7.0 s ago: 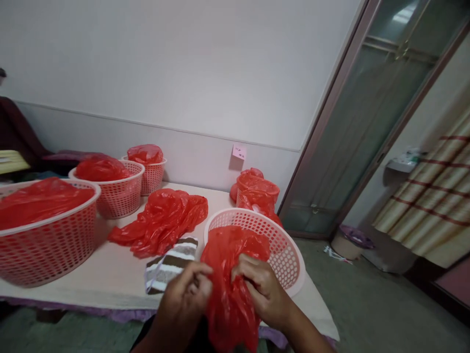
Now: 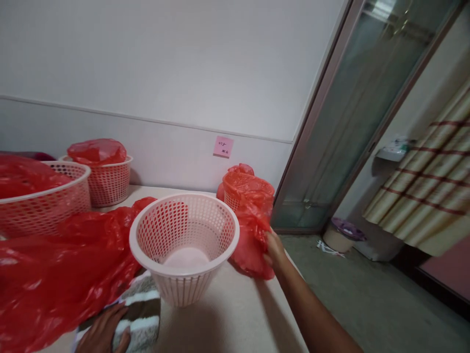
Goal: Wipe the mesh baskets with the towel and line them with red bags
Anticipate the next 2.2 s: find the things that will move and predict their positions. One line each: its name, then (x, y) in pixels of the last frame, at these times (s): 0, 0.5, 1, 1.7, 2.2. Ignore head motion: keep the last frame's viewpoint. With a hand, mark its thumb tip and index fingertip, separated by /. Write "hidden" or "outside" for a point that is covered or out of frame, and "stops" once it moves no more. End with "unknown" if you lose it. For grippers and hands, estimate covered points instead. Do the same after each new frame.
filled red plastic bag: hidden hidden (193, 190) (178, 220) hidden

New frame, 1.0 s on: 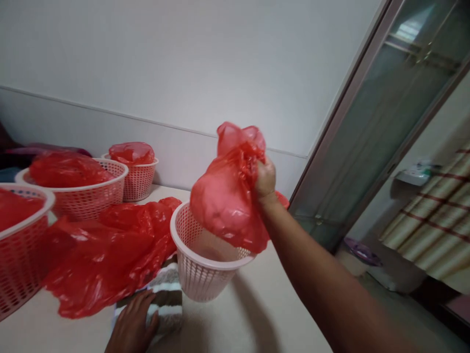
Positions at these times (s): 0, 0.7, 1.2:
filled red plastic bag: (231, 196) (214, 221) hidden
right hand: (243, 162)/(242, 163) (229, 197)/(225, 200) unknown

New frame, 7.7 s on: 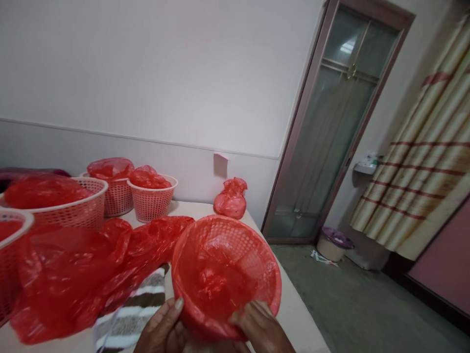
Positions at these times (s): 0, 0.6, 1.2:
small pink mesh basket: (226, 282) (215, 281) (215, 278)
empty red plastic liner bag: (224, 275) (213, 274) (208, 276)
right hand: (237, 338)/(234, 329) (217, 337)/(218, 331) (198, 328)/(200, 337)

